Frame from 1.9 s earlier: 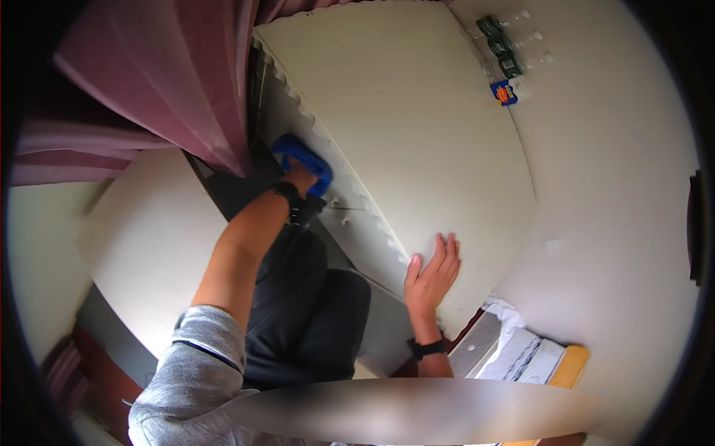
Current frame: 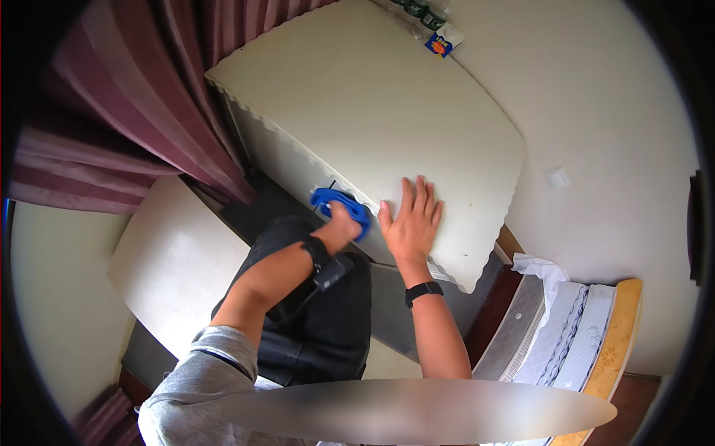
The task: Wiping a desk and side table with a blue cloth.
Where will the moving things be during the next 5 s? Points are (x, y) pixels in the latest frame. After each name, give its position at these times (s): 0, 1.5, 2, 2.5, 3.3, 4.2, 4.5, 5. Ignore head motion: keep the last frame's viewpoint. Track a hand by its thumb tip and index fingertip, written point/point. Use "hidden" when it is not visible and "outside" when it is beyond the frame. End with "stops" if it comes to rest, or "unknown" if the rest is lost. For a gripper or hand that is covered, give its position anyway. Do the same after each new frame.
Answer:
blue cloth: (344, 206) (331, 220) (283, 183) (295, 160) (238, 120) (281, 158) (302, 188) (263, 132)
left hand: (333, 192)/(355, 192) (325, 204)/(330, 208) (281, 186)/(278, 179) (275, 136)/(293, 138) (232, 112)/(245, 113) (256, 165)/(258, 159) (296, 189)/(285, 163) (265, 113)/(277, 118)
right hand: (384, 203)/(408, 180) (395, 220)/(417, 195) (393, 212)/(414, 187) (401, 216)/(421, 190) (391, 211)/(409, 184) (394, 214)/(414, 190) (401, 218)/(423, 193) (399, 216)/(420, 190)

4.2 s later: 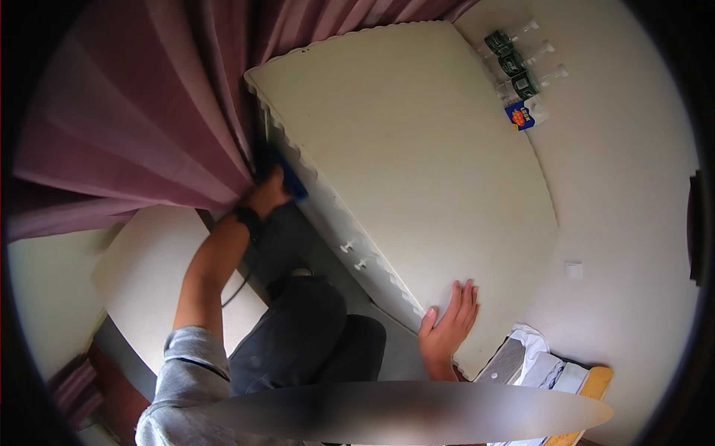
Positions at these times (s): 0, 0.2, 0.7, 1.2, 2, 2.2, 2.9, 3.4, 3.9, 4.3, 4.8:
blue cloth: (286, 176) (302, 212) (274, 148) (279, 160) (453, 280) (408, 207) (467, 337) (499, 260) (513, 242) (466, 320) (464, 306)
left hand: (256, 179)/(259, 170) (295, 212)/(288, 179) (282, 126)/(295, 132) (254, 144)/(262, 140) (356, 321)/(361, 319) (222, 294)/(231, 292) (396, 280)/(416, 268) (428, 235)/(441, 205) (437, 245)/(447, 210) (434, 233)/(442, 206) (186, 246)/(178, 217)
right hand: (420, 304)/(446, 280) (425, 307)/(454, 284) (422, 301)/(452, 279) (409, 287)/(440, 268) (395, 302)/(442, 278) (363, 233)/(384, 204) (441, 347)/(472, 333) (505, 254)/(520, 263) (519, 238)/(533, 246) (469, 316)/(490, 315) (426, 331)/(460, 308)

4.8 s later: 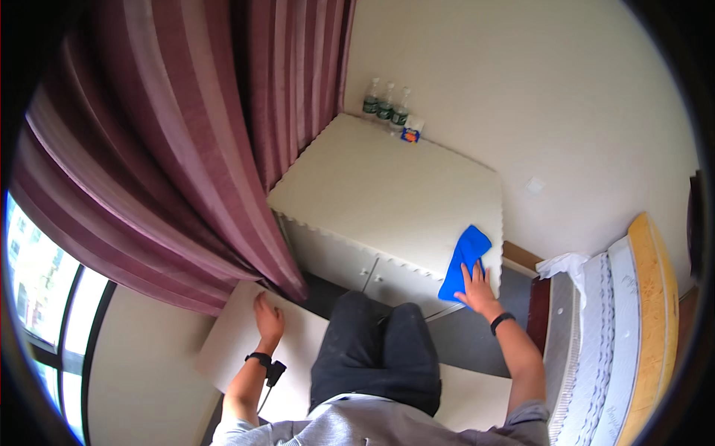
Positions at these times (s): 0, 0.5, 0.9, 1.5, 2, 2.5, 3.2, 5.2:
blue cloth: (465, 261) (349, 210) (299, 191) (445, 272) (479, 418) (515, 417) (503, 419) (507, 411)
left hand: (277, 311)/(266, 294) (257, 329)/(242, 317) (266, 327)/(250, 315) (255, 321)/(240, 312) (275, 299)/(271, 288) (408, 259)/(417, 247) (469, 298)/(478, 296) (459, 294)/(471, 291)
right hand: (453, 294)/(463, 264) (342, 241)/(340, 215) (277, 213)/(278, 198) (451, 302)/(443, 284) (462, 421)/(478, 418) (515, 407)/(523, 412) (514, 414)/(516, 418) (515, 409)/(516, 412)

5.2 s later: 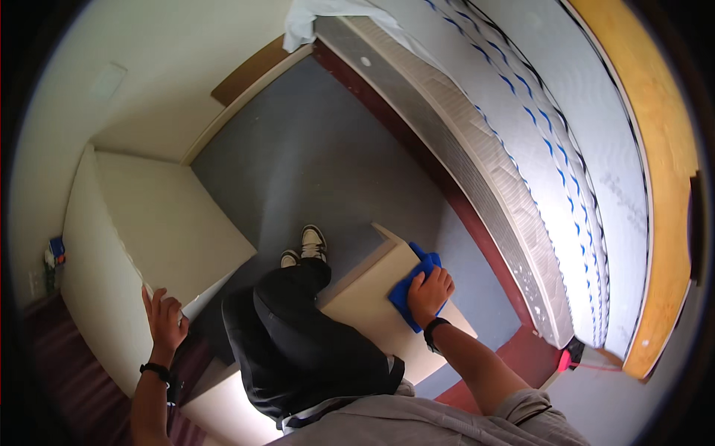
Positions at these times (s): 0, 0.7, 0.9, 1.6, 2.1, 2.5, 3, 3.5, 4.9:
blue cloth: (413, 285) (413, 276) (418, 282) (416, 280) (447, 321) (403, 262) (449, 304) (376, 231) (430, 293)
left hand: (180, 316)/(177, 305) (158, 303)/(156, 293) (215, 269)/(218, 254) (401, 229)/(392, 230) (404, 235)/(399, 228) (415, 235)/(411, 221) (409, 239)/(399, 240) (415, 237)/(412, 221) (408, 245)/(409, 227)
right hand: (422, 273)/(432, 269) (405, 260)/(415, 259) (412, 265)/(421, 264) (407, 266)/(416, 261) (452, 309)/(449, 306) (408, 242)/(394, 242) (437, 295)/(433, 289) (389, 236)/(384, 235) (431, 289)/(427, 277)

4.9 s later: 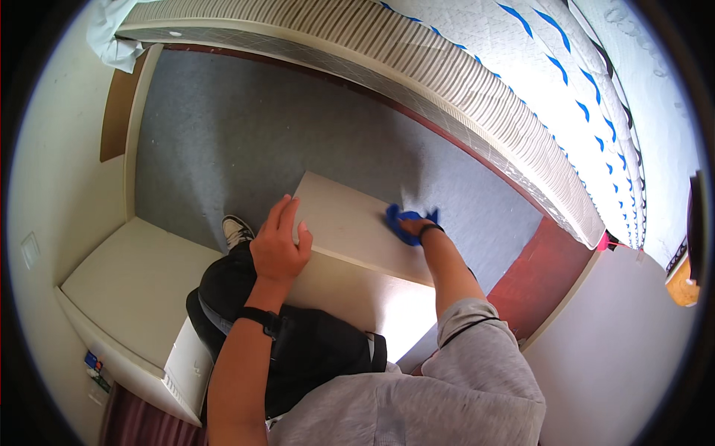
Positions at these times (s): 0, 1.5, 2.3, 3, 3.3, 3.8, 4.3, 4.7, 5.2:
blue cloth: (408, 223) (336, 244) (436, 262) (444, 246) (389, 251) (254, 260) (175, 407) (275, 416) (284, 420)
left hand: (297, 226)/(291, 202) (295, 211)/(286, 194) (201, 320)/(184, 312) (271, 362)/(253, 359) (275, 371)/(258, 370) (311, 402)/(310, 408) (313, 411)/(321, 412) stops
right hand: (406, 218)/(397, 205) (335, 242)/(338, 219) (449, 252)/(452, 250) (436, 236)/(468, 241) (324, 216)/(354, 193) (206, 269)/(198, 228) (182, 416)/(166, 409) (278, 405)/(277, 408) (289, 416)/(287, 419)

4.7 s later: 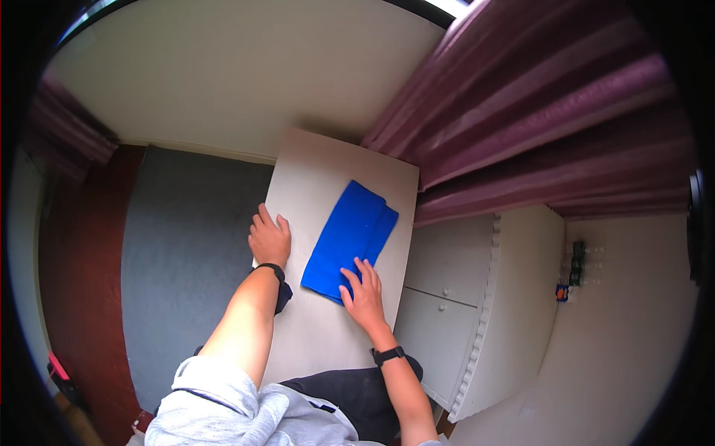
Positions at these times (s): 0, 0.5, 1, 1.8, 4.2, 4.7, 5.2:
blue cloth: (351, 241) (334, 216) (342, 187) (342, 187) hidden (335, 191) (397, 209)
mauve striped curtain: (536, 128) (536, 128) (554, 158) (604, 230) (553, 130) stops
left hand: (278, 218)/(261, 206) (272, 226)/(255, 211) (272, 234)/(256, 217) (273, 221)/(256, 207) (286, 248)/(278, 239) (281, 181)/(272, 182) (282, 175)/(273, 174)
right hand: (342, 288)/(345, 269) (321, 197)/(328, 174) (412, 187)/(425, 172) (422, 230)/(449, 218) (413, 302)/(422, 291) (321, 186)/(323, 159) (408, 179)/(421, 168)

